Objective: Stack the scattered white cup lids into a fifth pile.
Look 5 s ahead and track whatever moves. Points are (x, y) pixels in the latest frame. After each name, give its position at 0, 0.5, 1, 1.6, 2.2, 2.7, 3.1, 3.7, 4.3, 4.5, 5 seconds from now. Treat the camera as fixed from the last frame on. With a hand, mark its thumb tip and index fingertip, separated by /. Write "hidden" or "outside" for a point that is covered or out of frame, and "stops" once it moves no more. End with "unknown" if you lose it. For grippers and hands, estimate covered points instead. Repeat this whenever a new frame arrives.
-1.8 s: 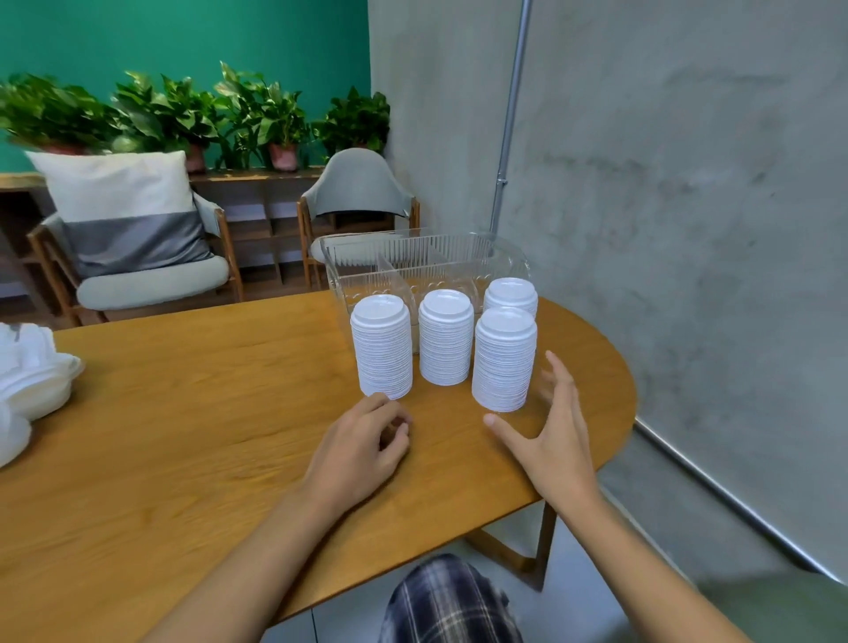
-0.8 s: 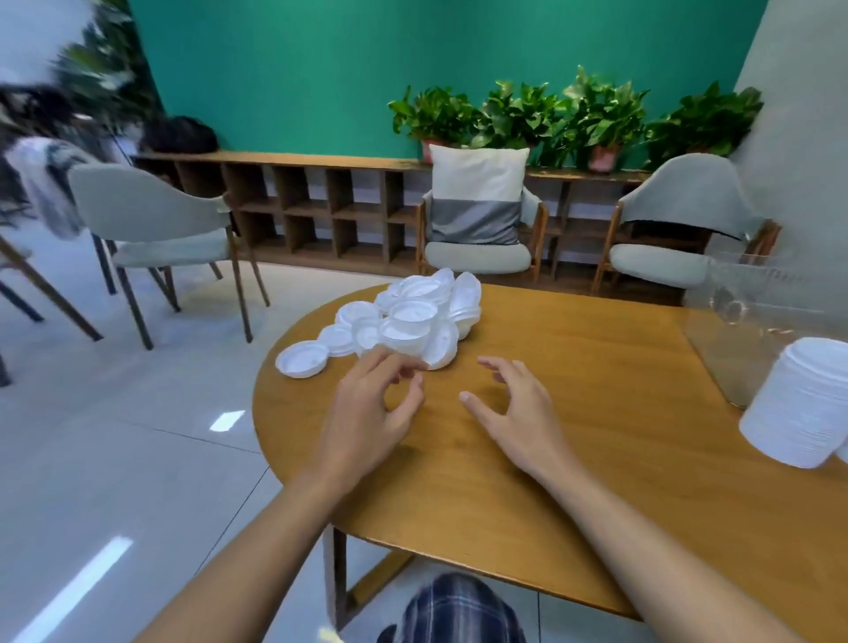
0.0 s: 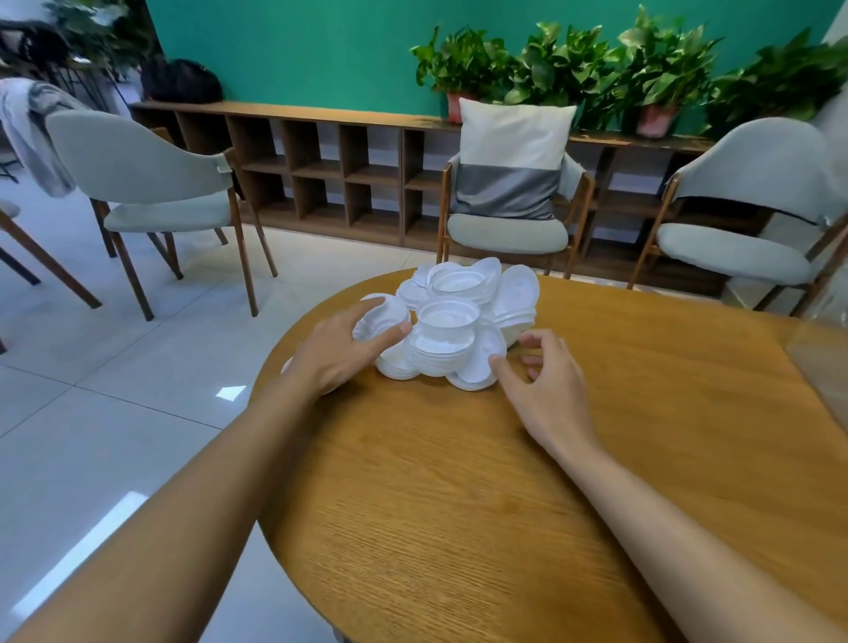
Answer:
white cup lid: hidden (508, 349) (695, 423) (760, 462) (750, 469) (757, 487) hidden hidden hidden hidden hidden
white cup lid: hidden hidden hidden (711, 432) (797, 416) (790, 458) (792, 468) (783, 475) (744, 469) stops
white cup lid: hidden hidden (686, 445) (721, 432) (721, 432) (721, 432) (721, 432) (721, 432) (695, 437) (655, 426) (665, 389)
white cup lid: hidden hidden (681, 393) (711, 383) stops
white cup lid: (290, 367) (364, 411) (448, 450) stops
white cup lid: (383, 356) (420, 374) (463, 396) stops
left hand: (407, 324)/(384, 296) (499, 378)/(468, 337) (610, 402)/(589, 362) (704, 451)/(671, 423) (718, 395)/(715, 370) (774, 449)/(717, 416) (753, 491)/(740, 409) (748, 496)/(740, 415) (639, 455)/(634, 427) (601, 437)/(610, 435) (616, 409)/(629, 391)
right hand: (490, 357)/(513, 341) (571, 385)/(573, 367) (723, 422)/(729, 415) (744, 484)/(754, 451) (743, 495)/(752, 427) (742, 503)/(749, 414) (747, 517)/(747, 411) (752, 513)/(737, 421) (720, 506)/(714, 422) (690, 490)/(689, 416) (685, 485)/(689, 418)

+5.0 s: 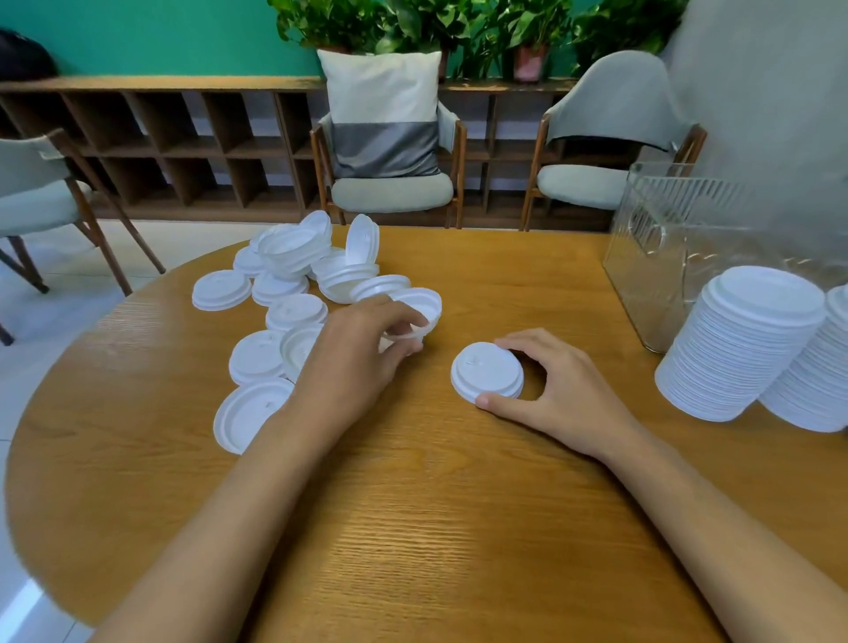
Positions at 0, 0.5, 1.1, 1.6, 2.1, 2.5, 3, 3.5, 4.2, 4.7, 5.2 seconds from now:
white cup lid: (413, 313) (482, 356) (476, 367) (482, 370) (483, 374) (482, 375) (486, 371) (486, 371) hidden hidden hidden
white cup lid: hidden (388, 324) (388, 324) (388, 324) (388, 324) (388, 324) (390, 323) (413, 317) (478, 360) (477, 357) (482, 371)
left hand: (413, 343)/(420, 323) (455, 342)/(460, 319) (468, 390)/(477, 309) (479, 396)/(483, 319) (478, 404)/(480, 327) (497, 398)/(486, 330) (408, 355)/(412, 334) (418, 347)/(419, 323) (463, 358)/(463, 338) (484, 382)/(469, 321) (487, 396)/(476, 329)
right hand: (476, 402)/(491, 340) (479, 401)/(490, 315) (477, 407)/(483, 332) (478, 415)/(483, 331) (483, 424)/(484, 330) (483, 417)/(487, 335) (482, 411)/(496, 330) (480, 408)/(489, 335) (484, 402)/(487, 319) (480, 413)/(486, 317) (478, 419)/(480, 327)

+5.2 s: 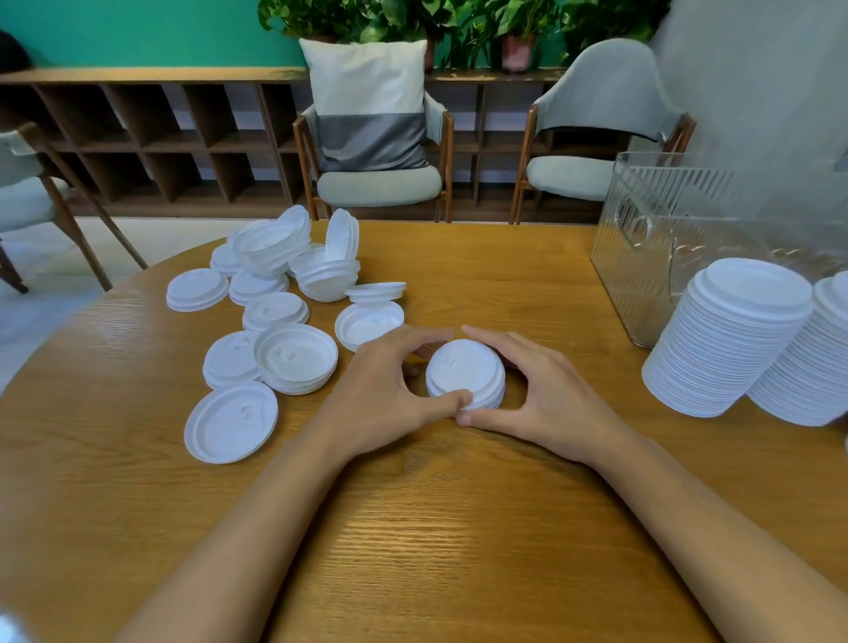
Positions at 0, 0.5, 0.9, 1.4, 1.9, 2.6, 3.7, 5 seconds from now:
white cup lid: (368, 323) (368, 323) (368, 323) (384, 328) (421, 315) (462, 366) (467, 365) (475, 365)
white cup lid: hidden hidden hidden hidden (381, 339) (381, 339) (381, 339) (413, 328)
left hand: (468, 396)/(457, 327) (484, 399)/(459, 345) (475, 381)/(453, 342) (383, 350)/(401, 322) (410, 323)/(410, 297) (453, 366)/(447, 326) (479, 389)/(460, 321) (410, 344)/(410, 345)
right hand: (460, 420)/(462, 324) (460, 427)/(469, 328) (459, 416)/(470, 328) (458, 415)/(468, 329) (459, 414)/(469, 333) (463, 410)/(464, 323) (461, 415)/(471, 317) (462, 403)/(473, 319)

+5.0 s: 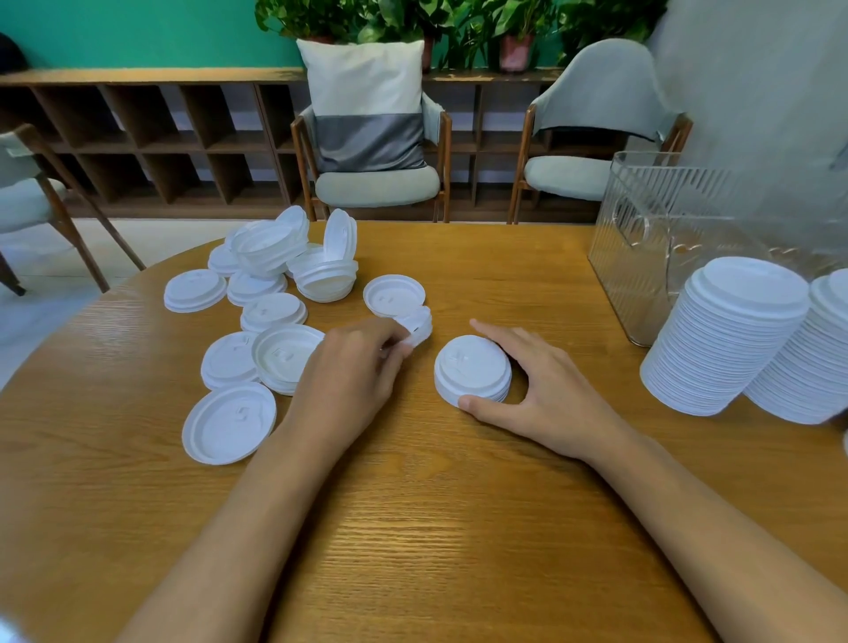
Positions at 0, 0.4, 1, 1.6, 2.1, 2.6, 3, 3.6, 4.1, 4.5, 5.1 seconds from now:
white cup lid: (411, 327) (421, 321) (464, 355) (473, 357) (471, 360) (476, 363) (476, 363) (476, 363) hidden hidden hidden
white cup lid: (394, 294) (394, 294) (394, 294) (394, 294) (394, 294) (394, 305) (412, 319) (445, 353) (463, 356) (466, 361) (464, 365)
left hand: (408, 344)/(408, 345) (429, 354)/(415, 274) (467, 381)/(452, 333) (487, 383)/(459, 331) (476, 370)/(459, 343) (404, 342)/(401, 302) (409, 334)/(407, 304) (427, 320)/(431, 314) (478, 379)/(461, 310) (451, 392)/(461, 304) (475, 396)/(459, 315)
right hand: (461, 403)/(471, 319) (462, 401)/(475, 315) (461, 401)/(472, 318) (461, 414)/(479, 303) (459, 406)/(476, 314) (458, 400)/(475, 316) (458, 401)/(473, 322) (457, 404)/(465, 303) (458, 405)/(466, 308) (461, 408)/(470, 313) (460, 416)/(474, 314)

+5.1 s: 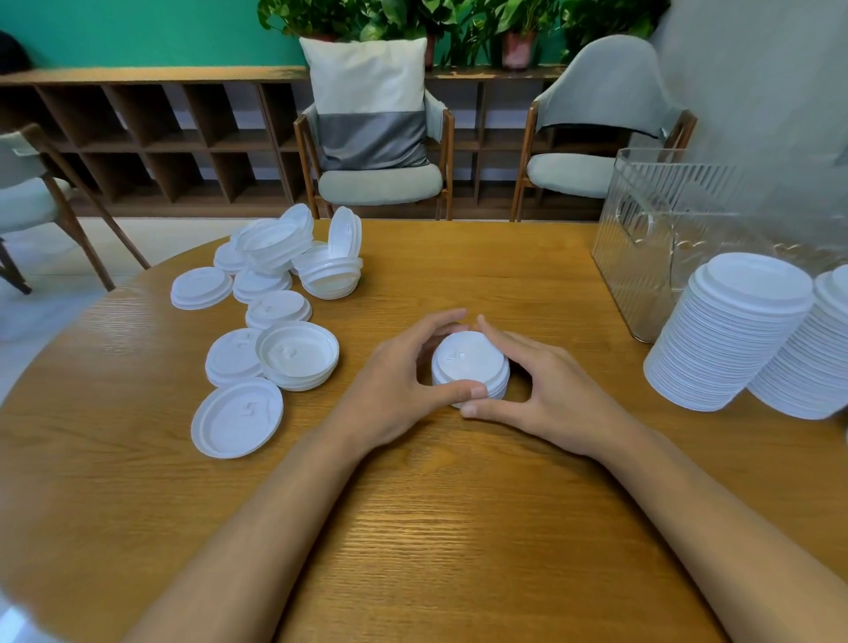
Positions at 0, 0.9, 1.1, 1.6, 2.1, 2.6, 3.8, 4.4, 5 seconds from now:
white cup lid: (469, 361) (393, 370) (393, 370) (393, 370) (393, 370) hidden hidden hidden hidden
white cup lid: (297, 351) (291, 353) (301, 355) (379, 319) (407, 336) (425, 359) (438, 359) (438, 359) hidden
white cup lid: hidden hidden hidden hidden hidden (373, 312) (378, 321) (378, 305) (417, 358)
white cup lid: (237, 418) (245, 405) (248, 401) (257, 391) (268, 379) (280, 365) stops
white cup lid: (235, 357) (192, 350) (200, 362) (247, 351) stops
left hand: (480, 391)/(463, 311) (301, 394)/(297, 358) (307, 388)/(307, 364) (383, 341)/(373, 328) (392, 322)/(395, 293) (445, 384)/(424, 327) (376, 350)/(382, 336) (373, 317)/(375, 298) (406, 332)/(408, 333)
right hand: (465, 411)/(478, 311) (381, 417)/(393, 333) (380, 411)/(395, 330) (440, 400)/(448, 323) (435, 404)/(444, 296) (430, 408)/(432, 317) (428, 412)/(436, 317) (434, 402)/(446, 314) (429, 412)/(424, 319)

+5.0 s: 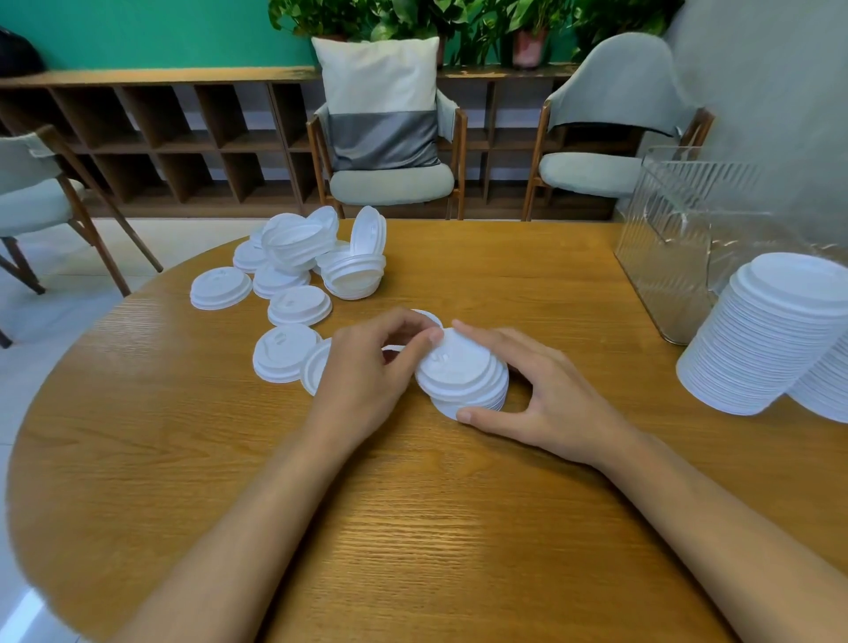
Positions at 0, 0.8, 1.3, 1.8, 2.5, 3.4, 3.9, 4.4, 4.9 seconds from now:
white cup lid: (454, 361) (465, 367) (465, 366) (475, 362) (475, 362) hidden hidden hidden hidden
white cup lid: (419, 323) (419, 323) (419, 323) (406, 332) (445, 335) (465, 357) (411, 357) stops
white cup lid: (322, 367) (322, 367) (322, 367) (322, 367) (322, 367) (322, 367) (322, 367) (288, 382) (300, 345)
left hand: (438, 334)/(439, 335) (472, 396)/(460, 323) (465, 393)/(462, 325) (401, 359)/(401, 348) (410, 311)/(417, 291) (486, 385)/(459, 328) (433, 364)/(424, 325) (322, 389)/(322, 388) (303, 301)/(334, 303)
right hand: (461, 415)/(456, 321) (464, 419)/(465, 321) (461, 418)/(464, 322) (461, 411)/(468, 318) (461, 400)/(480, 289) (460, 412)/(469, 309) (462, 410)/(472, 317) (397, 409)/(411, 316) (384, 401)/(400, 315)

